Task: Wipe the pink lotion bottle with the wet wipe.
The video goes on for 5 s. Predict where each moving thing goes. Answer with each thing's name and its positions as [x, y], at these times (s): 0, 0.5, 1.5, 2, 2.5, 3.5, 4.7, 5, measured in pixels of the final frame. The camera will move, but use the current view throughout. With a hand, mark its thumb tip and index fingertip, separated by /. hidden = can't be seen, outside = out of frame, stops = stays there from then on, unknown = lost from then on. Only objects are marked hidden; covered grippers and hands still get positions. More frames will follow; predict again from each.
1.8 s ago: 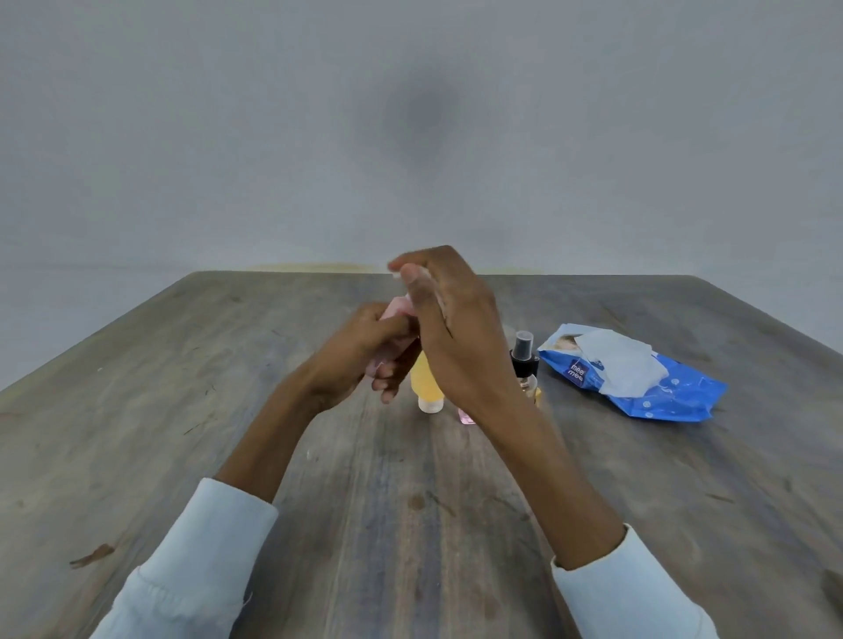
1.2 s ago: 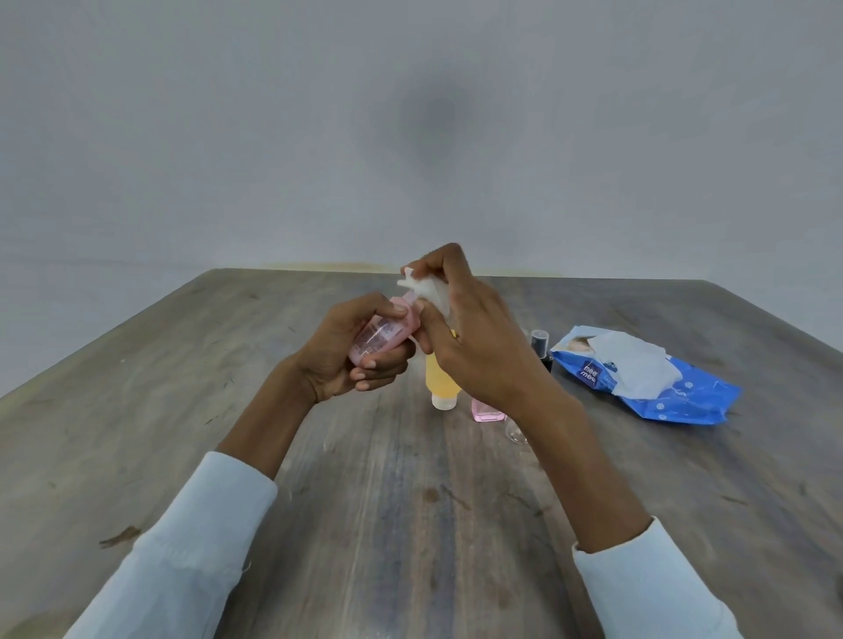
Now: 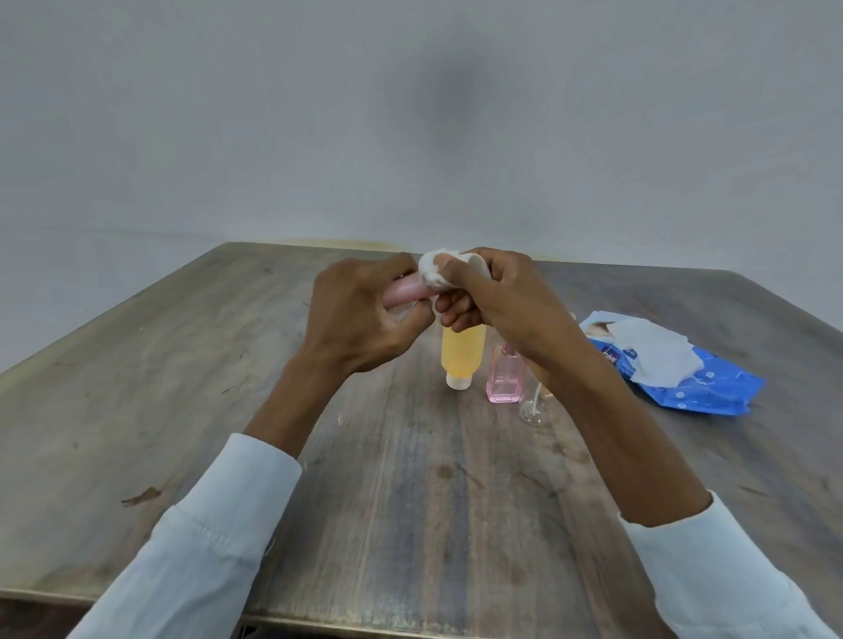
pink lotion bottle: [403, 290] [392, 309] [411, 283] [405, 280] [405, 276] [412, 270] [443, 278] [533, 285]
white wet wipe: [448, 266] [434, 287] [454, 254] [461, 238] [471, 252] [460, 268] [534, 268] [661, 347]
left hand: [420, 295]/[407, 298] [404, 302]/[408, 338] [423, 284]/[415, 277] [413, 289]/[401, 303] [410, 292]/[398, 308] [413, 285]/[411, 285] [448, 286]/[432, 283] [536, 300]/[510, 296]
right hand: [443, 258]/[439, 281] [439, 299]/[424, 271] [442, 243]/[470, 288] [466, 236]/[474, 230] [464, 252]/[464, 242] [462, 268]/[461, 261] [557, 277]/[560, 247] [690, 342]/[711, 341]

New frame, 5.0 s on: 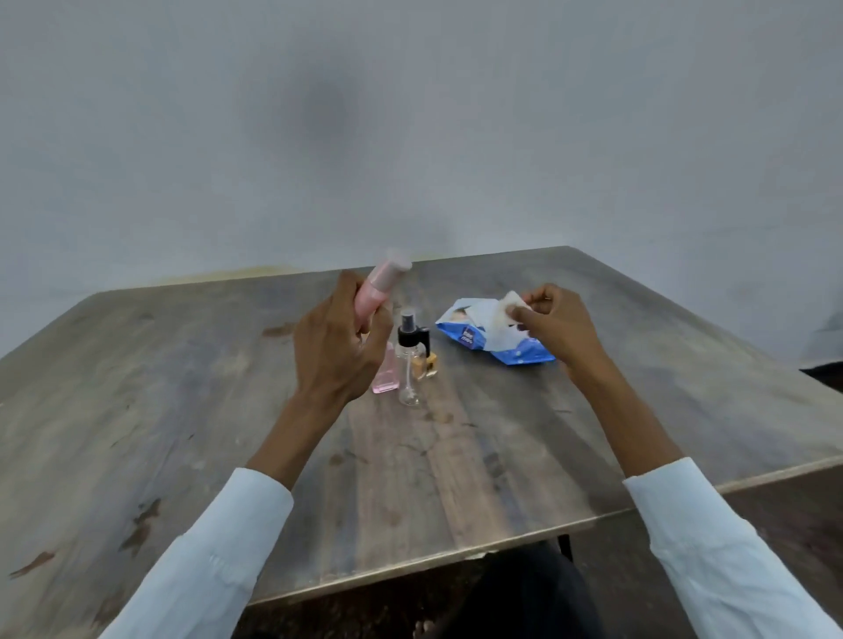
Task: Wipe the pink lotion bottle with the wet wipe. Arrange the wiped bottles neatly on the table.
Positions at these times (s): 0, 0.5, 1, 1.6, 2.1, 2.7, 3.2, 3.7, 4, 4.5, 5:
pink lotion bottle: [374, 292] [387, 280] [306, 296] [247, 310] [246, 338] [241, 340] [238, 342] [241, 340] [240, 340] [248, 335] [248, 335]
white wet wipe: [507, 319] [540, 335] [553, 335] stops
yellow squeeze bottle: [345, 353] [345, 353] [345, 353] [345, 353] [339, 352] [301, 328] [299, 342] [290, 338] [285, 338] [294, 341] [294, 341]
left hand: [376, 304]/[361, 304] [383, 296]/[371, 303] [325, 304]/[320, 320] [279, 323]/[276, 312] [304, 341]/[288, 318] [255, 352]/[261, 315] [252, 354]/[262, 319] [256, 352]/[257, 319] [258, 354]/[254, 314] [280, 336]/[236, 280] [380, 330]/[376, 302]
right hand: [511, 313]/[522, 309] [541, 318]/[546, 334] [438, 257]/[438, 267] [321, 344]/[314, 318] [334, 341]/[326, 323] [309, 316]/[289, 308] [307, 328]/[299, 331] [311, 323]/[278, 293] [315, 324]/[277, 298] [323, 313]/[285, 283] [389, 287]/[392, 285]

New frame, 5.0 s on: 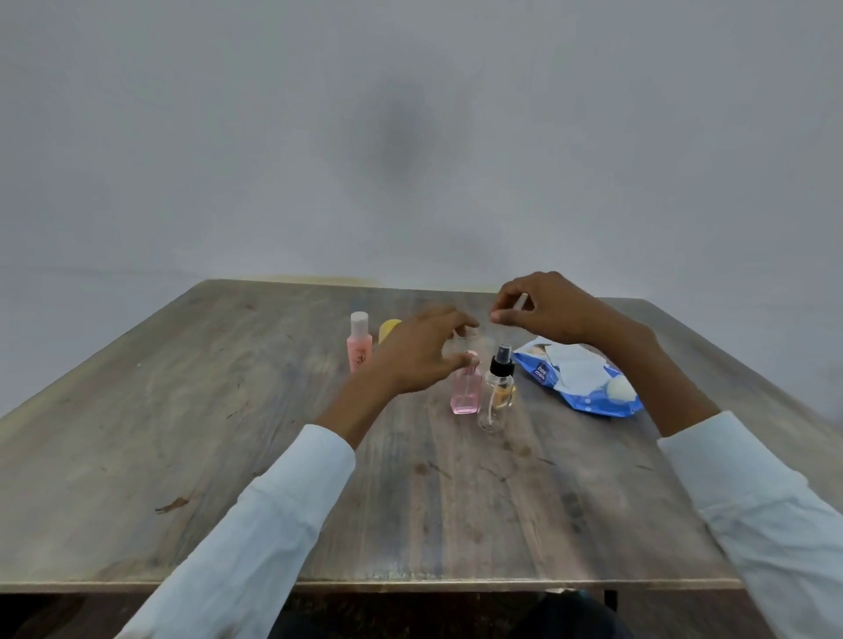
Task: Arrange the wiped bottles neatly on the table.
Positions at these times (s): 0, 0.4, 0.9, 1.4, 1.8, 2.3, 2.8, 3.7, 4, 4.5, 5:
white wet wipe: [620, 389] [620, 389] [620, 389] [620, 389] [620, 389] [620, 389] [620, 389] [620, 389] [620, 389] [620, 389] [655, 399]
pink glass perfume bottle: [465, 387] [466, 388] [434, 358] [431, 364] [429, 360] stops
clear spray bottle with black collar: [497, 390] [496, 391] [471, 365] [469, 354] [467, 352] [465, 351] stops
amber nail polish bottle with black cap: [506, 393] [506, 393] [506, 393] [506, 393] [506, 393] [506, 393] [506, 393] [503, 387] [498, 371] [494, 364] [489, 366]
left hand: [476, 357]/[473, 330] [471, 383]/[469, 363] [436, 358]/[440, 340] [438, 338]/[442, 334] [431, 351]/[437, 337] [428, 349]/[439, 337] [432, 353]/[439, 335] [489, 398]/[491, 386] [491, 399]/[494, 398] [506, 390]/[501, 391] [541, 378]/[555, 390]
right hand: [491, 319]/[493, 317] [496, 390]/[495, 364] [473, 365]/[463, 339] [476, 355]/[462, 330] [465, 354]/[461, 319] [462, 349]/[457, 314] [464, 352]/[458, 311] [505, 398]/[509, 382] [499, 381]/[500, 365] [495, 375]/[496, 359] [622, 360]/[606, 357]

